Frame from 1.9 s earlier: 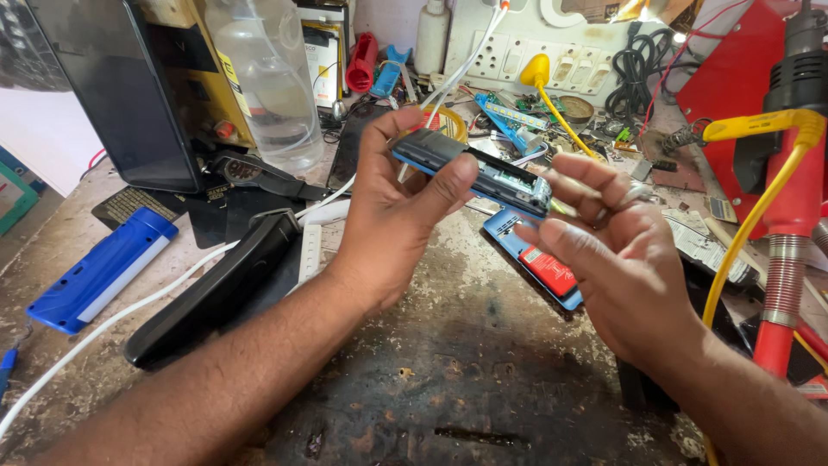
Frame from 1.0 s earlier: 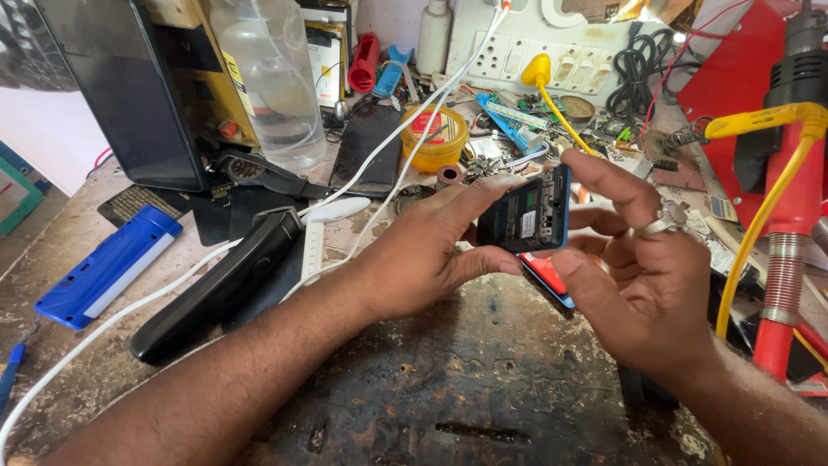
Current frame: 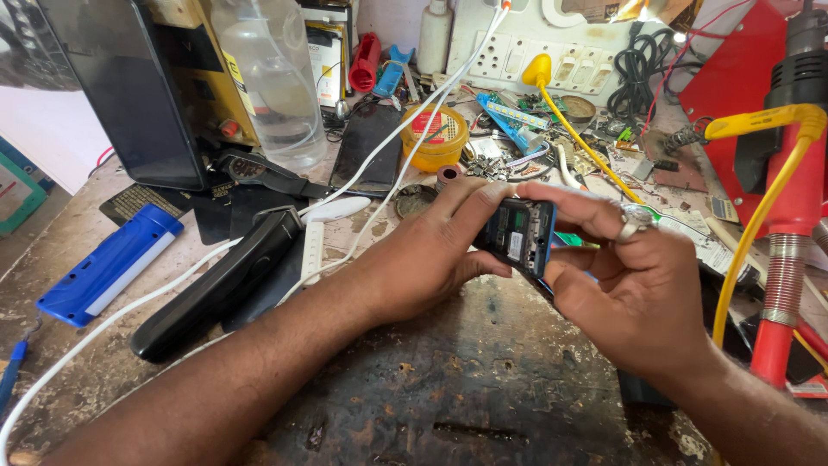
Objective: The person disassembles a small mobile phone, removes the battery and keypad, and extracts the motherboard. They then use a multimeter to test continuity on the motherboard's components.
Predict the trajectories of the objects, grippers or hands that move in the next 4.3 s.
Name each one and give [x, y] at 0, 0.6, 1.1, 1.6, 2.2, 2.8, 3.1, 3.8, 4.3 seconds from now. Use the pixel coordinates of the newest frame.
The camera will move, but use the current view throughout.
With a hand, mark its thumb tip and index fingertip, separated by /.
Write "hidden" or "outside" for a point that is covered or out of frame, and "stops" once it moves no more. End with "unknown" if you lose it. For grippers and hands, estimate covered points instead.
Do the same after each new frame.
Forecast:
left hand: [508, 274]/[513, 185] [534, 279]/[520, 164] [513, 267]/[525, 174] [520, 285]/[527, 179] [529, 279]/[523, 188] [540, 277]/[533, 185] [540, 259]/[534, 194] [525, 279]/[533, 199] [533, 272]/[538, 205]
right hand: [559, 270]/[535, 217] [570, 241]/[543, 194] [569, 252]/[545, 200] [559, 252]/[549, 202] [553, 260]/[544, 200] [565, 255]/[555, 212] [558, 255]/[547, 221] [558, 254]/[551, 212] [557, 246]/[551, 221]

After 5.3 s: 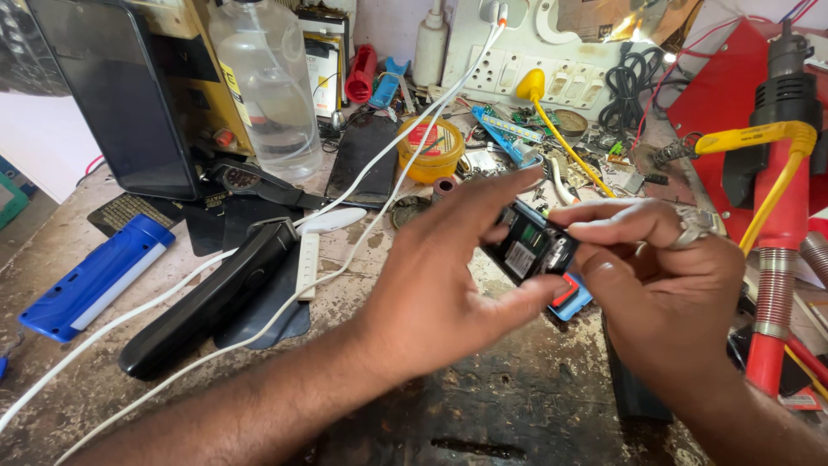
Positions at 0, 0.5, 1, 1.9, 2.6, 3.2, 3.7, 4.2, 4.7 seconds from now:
black keypad phone body: [527, 245] [527, 255] [511, 221] [513, 232] [494, 243] [482, 270] [497, 231] [489, 242] [513, 257]
blue phone front cover with keypad: hidden hidden hidden [529, 228] [507, 236] [495, 267] [514, 227] [503, 237] [535, 260]
left hand: [557, 294]/[530, 173] [507, 297]/[540, 203] [486, 275]/[536, 262] [508, 303]/[506, 151] [486, 277]/[494, 168] [485, 205]/[488, 179] [525, 282]/[501, 153] [513, 274]/[496, 158] [531, 314]/[526, 180]
right hand: [585, 253]/[582, 239] [579, 251]/[578, 235] [560, 303]/[535, 182] [535, 318]/[560, 162] [513, 340]/[525, 199] [509, 338]/[493, 212] [508, 314]/[523, 176] [521, 304]/[521, 189] [550, 247]/[538, 195]

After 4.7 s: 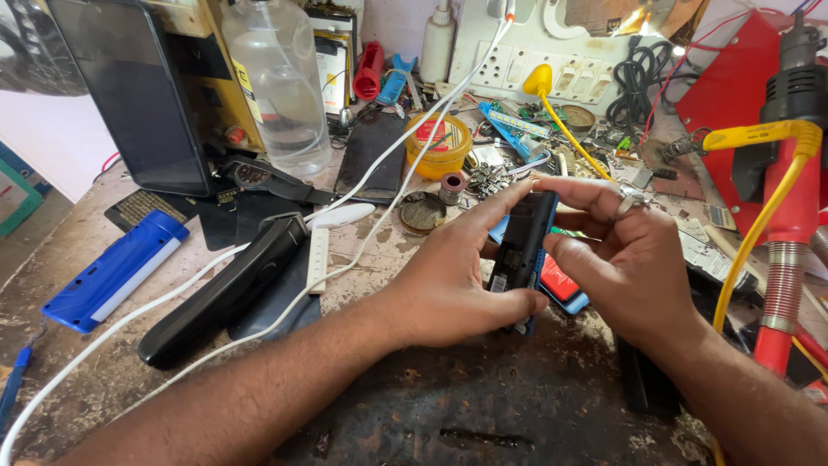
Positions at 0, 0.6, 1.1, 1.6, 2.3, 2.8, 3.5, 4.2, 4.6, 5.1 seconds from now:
black keypad phone body: [520, 252] [520, 247] [487, 231] [485, 237] [482, 222] [485, 215] [447, 195] [485, 235] [493, 293] [484, 293]
blue phone front cover with keypad: [542, 255] [541, 247] [509, 220] [530, 235] [570, 230] [554, 251] [538, 255] stops
black tweezers: hidden hidden hidden hidden hidden hidden hidden hidden [601, 251] [620, 168]
left hand: [538, 309]/[534, 176] [533, 292]/[519, 173] [513, 258]/[480, 163] [504, 266]/[471, 182] [468, 246]/[490, 141] [463, 241]/[496, 132] [421, 144]/[454, 127] [471, 201]/[472, 151] [466, 305]/[499, 222] [442, 312]/[480, 251]
right hand: [557, 243]/[546, 190] [573, 210]/[556, 176] [516, 285]/[506, 206] [544, 262]/[537, 191] [595, 230]/[575, 200] [569, 255]/[576, 224] [627, 201]/[635, 200] [597, 227]/[607, 216] [604, 233]/[599, 209] [625, 193]/[612, 167]

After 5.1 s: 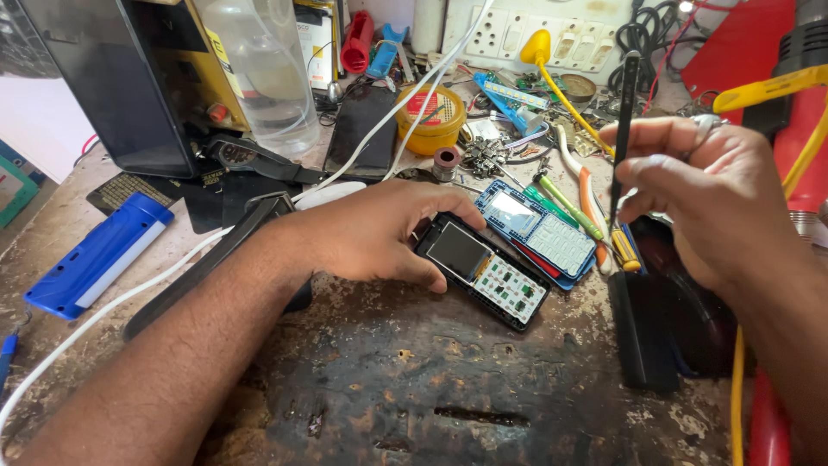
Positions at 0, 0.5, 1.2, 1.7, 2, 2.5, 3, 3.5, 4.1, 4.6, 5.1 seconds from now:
black keypad phone body: [481, 272] [503, 231] [486, 186] [480, 221] [482, 222] [479, 213] [481, 203] [493, 211] [489, 207] [484, 206] [496, 232]
black tweezers: [622, 140] [707, 126] [561, 188] [629, 182] [622, 187] [585, 267] [539, 365] [516, 377] [513, 378] [523, 385] [575, 305]
left hand: [439, 292]/[477, 229] [471, 266]/[509, 190] [457, 149]/[491, 116] [463, 166]/[517, 161] [469, 170]/[518, 156] [455, 148]/[522, 162] [452, 140]/[518, 147] [497, 194]/[524, 159] [455, 142]/[531, 151] [407, 129]/[531, 148] [449, 159]/[536, 181]
right hand: [627, 166]/[614, 139] [657, 145]/[632, 160] [545, 228]/[523, 206] [575, 199]/[545, 174] [571, 205]/[544, 188] [543, 260]/[548, 245] [511, 306]/[506, 288] [514, 314]/[494, 296] [519, 321]/[493, 298] [521, 320]/[497, 296] [556, 228]/[561, 197]

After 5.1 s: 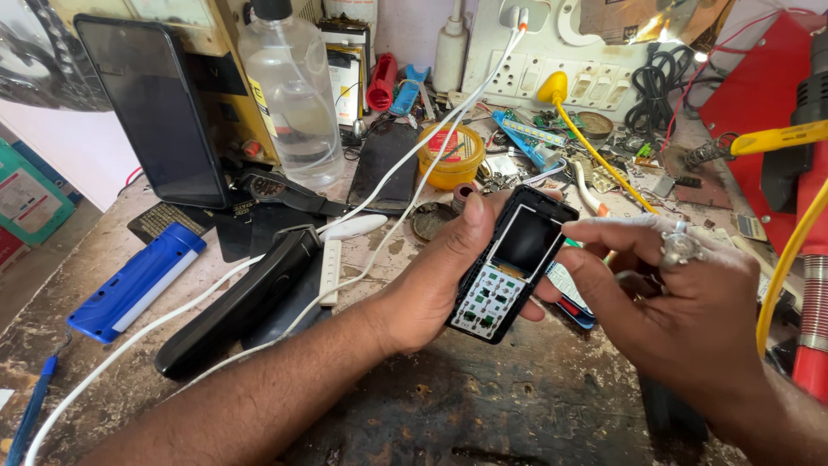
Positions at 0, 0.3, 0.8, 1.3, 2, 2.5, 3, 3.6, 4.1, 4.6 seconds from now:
black keypad phone body: [512, 265] [513, 267] [494, 254] [478, 225] [501, 261] [497, 254] [485, 226] [516, 286] [512, 288] [505, 295]
black tweezers: [593, 342] [620, 300] [658, 240] [687, 253] [707, 204] [730, 193] [682, 235] [712, 237] [709, 249] [704, 227]
left hand: [468, 196]/[553, 216] [472, 195]/[554, 218] [452, 164]/[534, 201] [431, 140]/[518, 137] [468, 175]/[552, 188] [461, 170]/[539, 174] [433, 142]/[523, 145] [480, 202]/[558, 208] [482, 207]/[557, 216] [475, 206]/[543, 204]
right hand: [573, 263]/[577, 232] [574, 259]/[580, 227] [603, 231]/[581, 240] [627, 242]/[601, 237] [678, 199]/[635, 178] [681, 193]/[662, 163] [616, 240]/[634, 209] [622, 229]/[652, 204] [607, 251]/[646, 225] [603, 237]/[623, 224]

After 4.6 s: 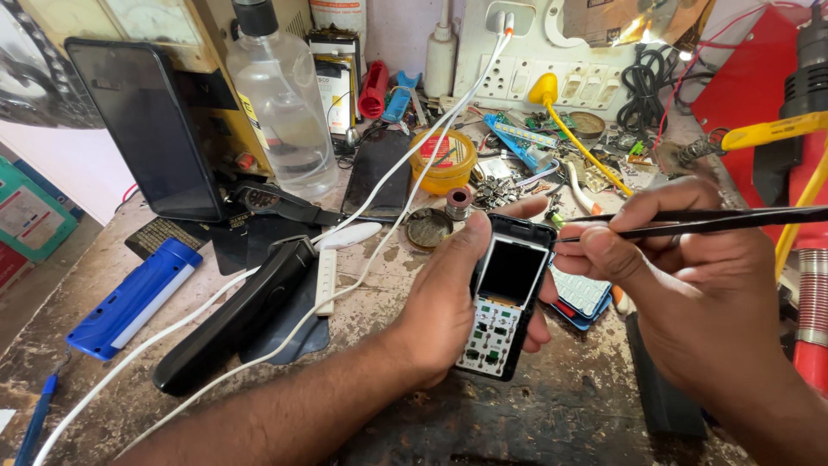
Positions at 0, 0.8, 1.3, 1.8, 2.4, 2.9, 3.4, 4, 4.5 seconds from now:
black keypad phone body: [503, 298] [502, 308] [516, 313] [505, 335] [520, 354] [505, 293] [505, 294] [510, 297] [508, 300]
black tweezers: [699, 224] [699, 217] [695, 203] [633, 221] [589, 210] [631, 189] [633, 205] [630, 197] [617, 192]
left hand: [470, 210]/[539, 205] [500, 252]/[540, 261] [518, 256]/[567, 292] [516, 286]/[538, 336] [543, 413]/[544, 311] [497, 332]/[503, 261] [495, 327]/[504, 264] [499, 326]/[510, 264] [499, 335]/[506, 265]
right hand: [599, 237]/[618, 224] [603, 241]/[630, 189] [591, 251]/[581, 243] [568, 282]/[565, 280] [554, 275]/[541, 226] [564, 255]/[572, 223] [554, 259]/[554, 244] [560, 260]/[564, 231] [563, 245]/[562, 216]

